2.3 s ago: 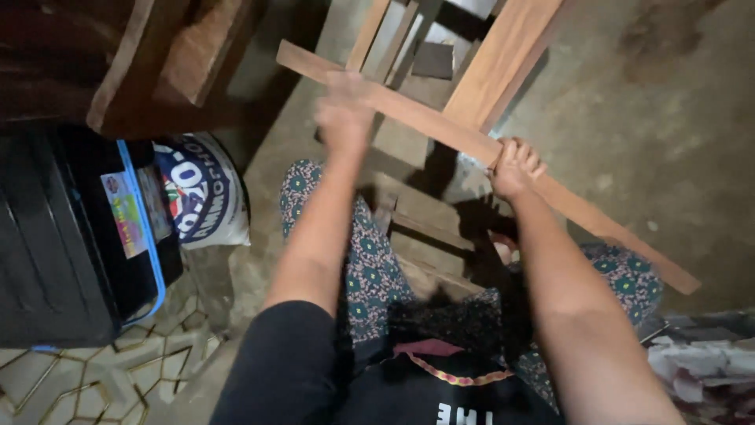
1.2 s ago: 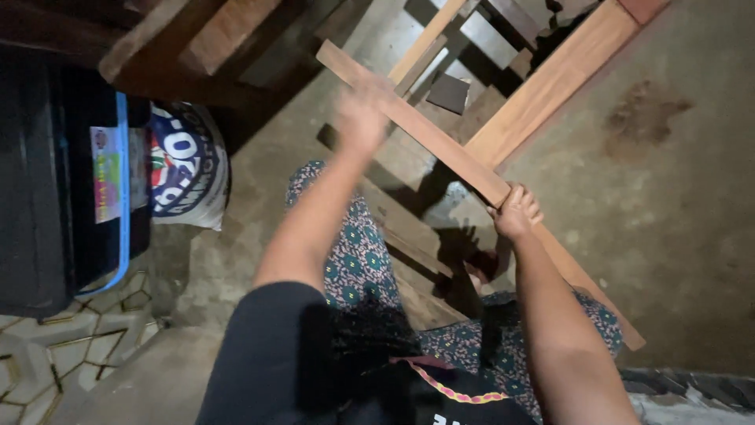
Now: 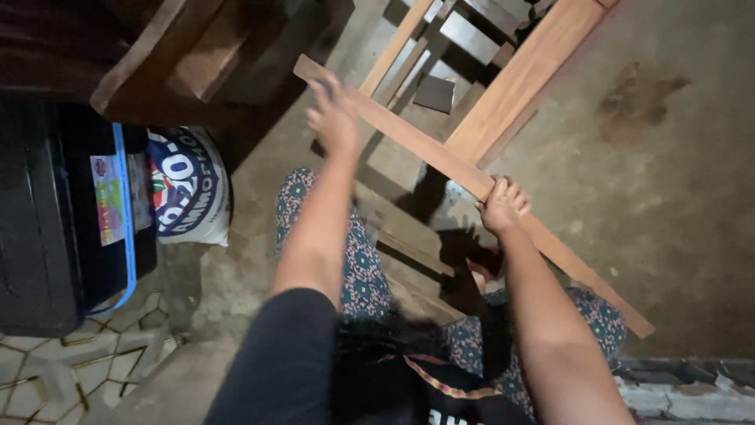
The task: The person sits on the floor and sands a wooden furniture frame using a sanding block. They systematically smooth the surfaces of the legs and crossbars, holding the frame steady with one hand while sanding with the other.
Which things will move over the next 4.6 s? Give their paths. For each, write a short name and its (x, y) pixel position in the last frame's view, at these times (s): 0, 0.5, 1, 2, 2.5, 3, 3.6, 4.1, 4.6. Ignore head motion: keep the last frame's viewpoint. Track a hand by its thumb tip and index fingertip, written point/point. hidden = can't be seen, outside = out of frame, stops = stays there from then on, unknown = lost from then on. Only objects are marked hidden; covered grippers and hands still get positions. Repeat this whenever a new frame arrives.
dark sanding block: (330, 89) (389, 123) (498, 203) (474, 185) (393, 133) (387, 143) (426, 169) (480, 190) (489, 198)
left hand: (342, 102)/(331, 76) (395, 145)/(396, 113) (495, 219)/(502, 200) (483, 199)/(478, 173) (405, 147)/(397, 123) (398, 158)/(398, 132) (425, 183)/(430, 165) (485, 212)/(497, 190) (495, 222)/(502, 197)
right hand: (478, 203)/(494, 178) (499, 218)/(534, 183) (531, 251)/(554, 237) (529, 247)/(550, 236) (526, 246)/(548, 243) (566, 246)/(598, 225) (533, 261)/(574, 234) (522, 261)/(571, 231) (518, 266)/(568, 230)

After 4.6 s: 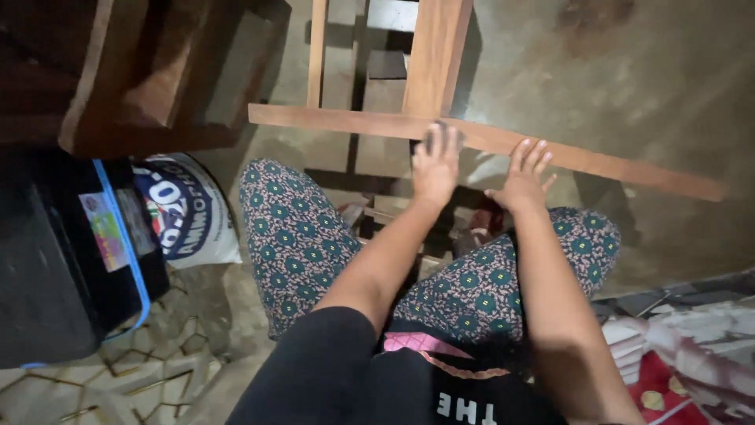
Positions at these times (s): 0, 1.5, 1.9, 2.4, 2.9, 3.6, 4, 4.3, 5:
dark sanding block: (441, 135) (323, 115) (374, 128) (309, 113) (301, 118) (461, 137) (515, 137) (514, 140) (469, 144)
left hand: (455, 158)/(452, 129) (339, 117)/(306, 107) (392, 142)/(380, 113) (324, 115)/(306, 100) (320, 120)/(296, 105) (458, 167)/(460, 129) (420, 98)/(400, 72) (407, 85)/(400, 84) (395, 90)/(394, 108)
right hand: (486, 193)/(526, 142) (462, 138)/(484, 121) (463, 141)/(484, 123) (463, 140)/(484, 122) (457, 141)/(480, 123) (463, 135)/(478, 144) (521, 147)/(543, 137) (517, 151)/(528, 131) (469, 154)/(471, 129)

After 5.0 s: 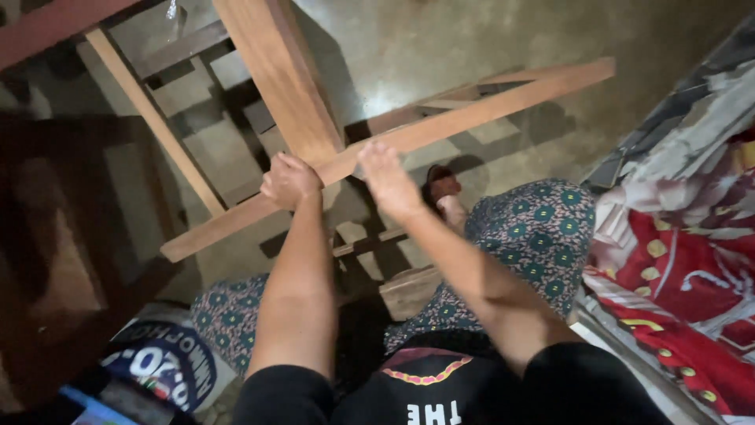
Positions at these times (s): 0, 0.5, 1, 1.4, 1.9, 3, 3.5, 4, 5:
dark sanding block: (375, 161) (365, 151) (441, 123) (514, 97) (470, 105) (494, 115) (498, 122) (543, 105) (553, 86)
left hand: (278, 155)/(289, 168) (278, 158)/(289, 171) (282, 155)/(290, 168) (359, 168)/(347, 129) (370, 158)/(363, 125) (403, 159)/(384, 131) (400, 157)/(382, 133) (402, 153)/(381, 131) (419, 165)/(425, 114)
right hand: (381, 169)/(367, 148) (371, 162)/(365, 139) (435, 136)/(444, 113) (497, 105)/(509, 79) (473, 115)/(484, 92) (489, 128)/(491, 104) (501, 135)/(495, 106) (550, 113)/(547, 84) (542, 100)/(540, 77)

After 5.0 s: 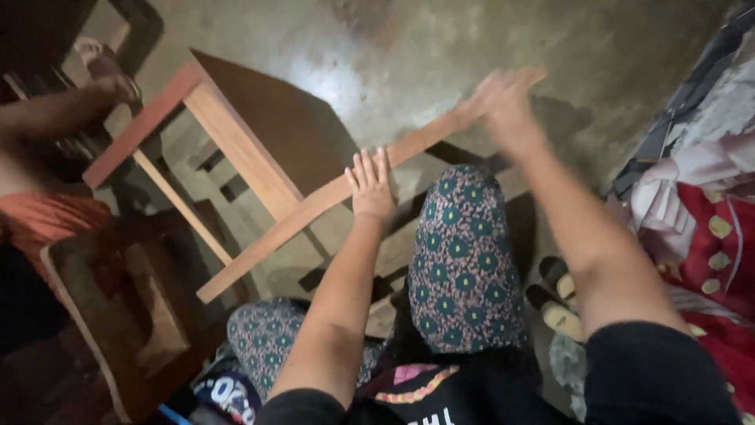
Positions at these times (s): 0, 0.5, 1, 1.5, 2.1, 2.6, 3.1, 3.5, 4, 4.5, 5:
dark sanding block: (501, 90) (434, 122) (358, 179) (344, 193) (329, 205) (274, 245) (249, 259) (269, 250) (274, 257) (256, 263) (274, 248)
left hand: (389, 197)/(380, 152) (354, 225)/(330, 193) (324, 254)/(298, 227) (306, 262)/(290, 246) (350, 208)/(319, 197) (294, 241)/(268, 238) (269, 251)/(241, 249) (282, 247)/(264, 243) (291, 250)/(262, 250) (271, 255)/(249, 256) (296, 239)/(268, 234)
right hand: (496, 106)/(485, 86) (438, 134)/(419, 121) (362, 189)/(354, 166) (344, 202)/(332, 184) (358, 176)/(348, 154) (344, 160)/(343, 140) (351, 159)/(349, 148) (354, 159)/(351, 152) (355, 159)/(353, 152) (355, 162)/(354, 153) (351, 165)/(351, 155)

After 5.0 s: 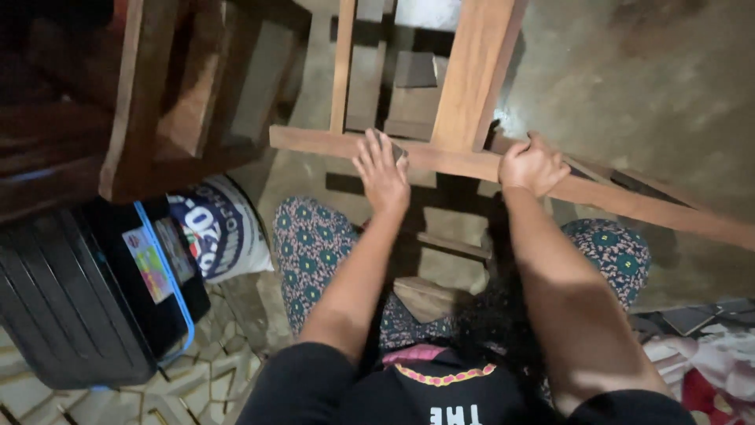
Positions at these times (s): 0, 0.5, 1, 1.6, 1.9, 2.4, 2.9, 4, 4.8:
dark sanding block: (382, 151) (459, 74) (446, 117) (479, 104) (489, 70) outside (475, 110) outside (439, 150)
left hand: (410, 162)/(390, 133) (477, 92)/(471, 53) (463, 141)/(459, 98) (497, 123)/(497, 88) (504, 90)/(505, 56) (527, 2)/outside (494, 123)/(489, 87) (522, 16)/outside (460, 179)/(453, 141)
right hand: (524, 144)/(529, 133) (520, 149)/(532, 129) (519, 147)/(527, 134) (517, 152)/(523, 138) (520, 149)/(525, 133) (517, 152)/(526, 133) (512, 157)/(520, 140) (516, 152)/(519, 140) (505, 139)/(518, 127)

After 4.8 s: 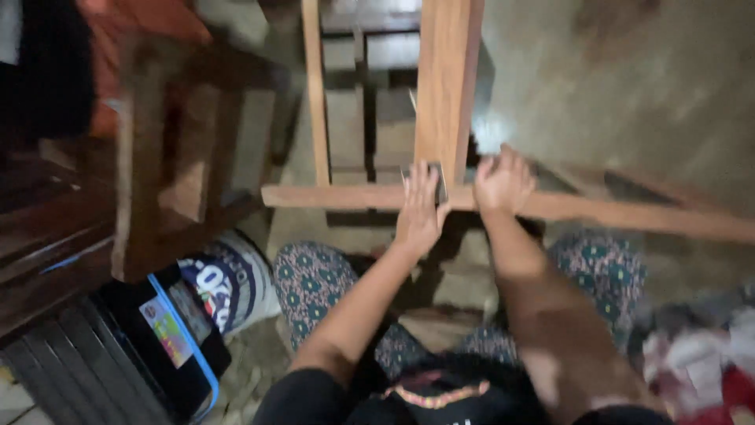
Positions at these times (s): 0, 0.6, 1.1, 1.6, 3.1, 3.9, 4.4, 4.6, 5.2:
dark sanding block: (423, 184) (430, 71) (426, 82) (420, 142) (436, 67) (432, 79) (431, 146) (432, 145) (430, 123)
left hand: (448, 208)/(436, 175) (479, 114)/(452, 57) (463, 124)/(449, 79) (458, 196)/(439, 136) (478, 113)/(455, 62) (474, 127)/(453, 79) (464, 194)/(446, 142) (466, 192)/(447, 143) (468, 176)/(448, 122)

